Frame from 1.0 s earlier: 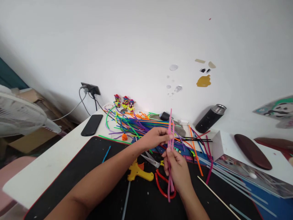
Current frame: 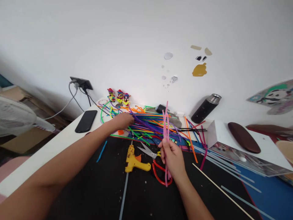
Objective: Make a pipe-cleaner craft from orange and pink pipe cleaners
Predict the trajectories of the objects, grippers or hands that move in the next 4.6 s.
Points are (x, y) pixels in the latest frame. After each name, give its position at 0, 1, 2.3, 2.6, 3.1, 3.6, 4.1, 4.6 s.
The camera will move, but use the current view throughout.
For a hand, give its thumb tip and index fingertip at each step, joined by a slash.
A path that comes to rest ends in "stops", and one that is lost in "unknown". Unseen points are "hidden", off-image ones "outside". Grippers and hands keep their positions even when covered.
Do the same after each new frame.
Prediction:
bunch of pink pipe cleaners: (166, 142) (165, 141) (163, 142) (165, 141) (161, 144) (174, 141) (168, 140) (165, 139)
pink pipe cleaner: hidden (138, 115) (152, 142) (155, 144) (155, 145) hidden hidden hidden
left hand: (128, 123)/(130, 125) (129, 106)/(128, 108) (144, 122)/(143, 128) (147, 124)/(147, 130) (145, 123)/(146, 128) (136, 114)/(139, 116) (135, 119)/(140, 119) (136, 120)/(138, 122)
right hand: (163, 137)/(159, 147) (161, 139)/(158, 149) (161, 139)/(155, 149) (162, 139)/(155, 148) (159, 140)/(152, 149) (174, 135)/(167, 144) (166, 137)/(161, 146) (164, 137)/(159, 148)

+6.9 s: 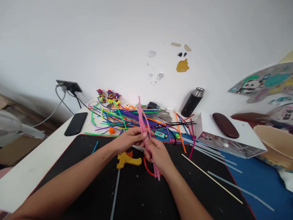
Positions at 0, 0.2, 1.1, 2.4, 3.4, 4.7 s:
bunch of pink pipe cleaners: (147, 136) (144, 136) (150, 122) stops
pink pipe cleaner with bent tip: hidden hidden hidden (126, 99) (141, 114) (126, 109)
left hand: (148, 134)/(150, 139) (146, 131)/(142, 138) (145, 120)/(145, 121) (127, 94)/(125, 93) (157, 128)/(155, 132) (147, 125)/(147, 126)
right hand: (145, 135)/(143, 146) (141, 138)/(138, 149) (131, 153)/(132, 157) (136, 146)/(135, 151) (154, 130)/(153, 136) (152, 132)/(150, 138)

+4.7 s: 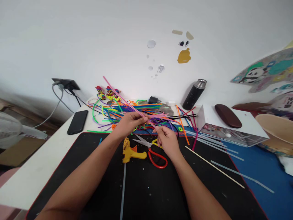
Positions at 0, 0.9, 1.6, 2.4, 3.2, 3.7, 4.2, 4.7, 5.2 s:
pink pipe cleaner with bent tip: (128, 105) (138, 115) (138, 115) (146, 96) (137, 100) (138, 105) (135, 97) (142, 93) (141, 97)
left hand: (150, 120)/(150, 121) (157, 121)/(156, 123) (159, 124)/(157, 126) (155, 125)/(151, 130) (155, 121)/(149, 125) (157, 127)/(153, 131) (154, 126)/(151, 131) stops
right hand: (156, 126)/(153, 133) (161, 123)/(160, 127) (164, 122)/(162, 127) (151, 132)/(150, 135) (156, 127)/(155, 128) (156, 126)/(157, 130) (156, 130)/(155, 133) stops

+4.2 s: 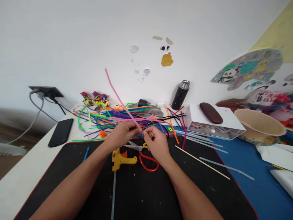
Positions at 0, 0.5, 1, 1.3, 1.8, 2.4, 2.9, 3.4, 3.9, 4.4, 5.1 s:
pink pipe cleaner with bent tip: (121, 101) (128, 97) (127, 101) (129, 97) (135, 93) (124, 105) (128, 106) (130, 101) (148, 92) (130, 100) (112, 109)

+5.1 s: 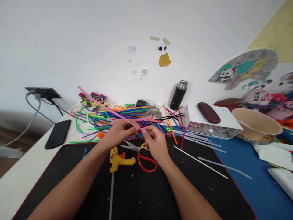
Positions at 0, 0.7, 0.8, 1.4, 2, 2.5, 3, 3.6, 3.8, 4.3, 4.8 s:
pink pipe cleaner with bent tip: (109, 110) (125, 112) (130, 110) (110, 106) (119, 110) (133, 104) (119, 105) (107, 117) (107, 117) (125, 100) (109, 118)
left hand: (142, 128)/(139, 131) (142, 128)/(137, 133) (141, 128)/(137, 134) (141, 127)/(138, 130) (140, 129)/(139, 133) (138, 132)/(136, 136) (140, 129)/(138, 133) (141, 130)/(140, 133) (140, 130)/(139, 133) (141, 130)/(137, 134) (142, 130)/(140, 131)
right hand: (142, 129)/(143, 132) (143, 133)/(143, 136) (142, 134)/(142, 137) (142, 130)/(141, 133) (142, 131)/(143, 135) (139, 137)/(139, 140) (140, 130)/(142, 133) (143, 130)/(144, 133) (141, 131)/(143, 135) (139, 132)/(140, 136) (142, 129)/(143, 132)

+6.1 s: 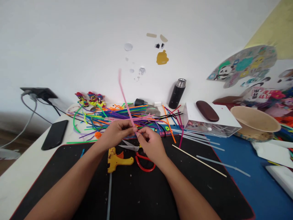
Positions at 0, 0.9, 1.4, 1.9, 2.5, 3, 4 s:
pink pipe cleaner with bent tip: (126, 103) (110, 115) (122, 100) (125, 108) (108, 115) (127, 111) (122, 115)
right hand: (137, 133)/(137, 137) (141, 128)/(143, 132) (136, 134)/(138, 138) (137, 131)/(138, 135) (141, 128)/(142, 132) (139, 133)/(139, 137) (139, 129)/(140, 132)

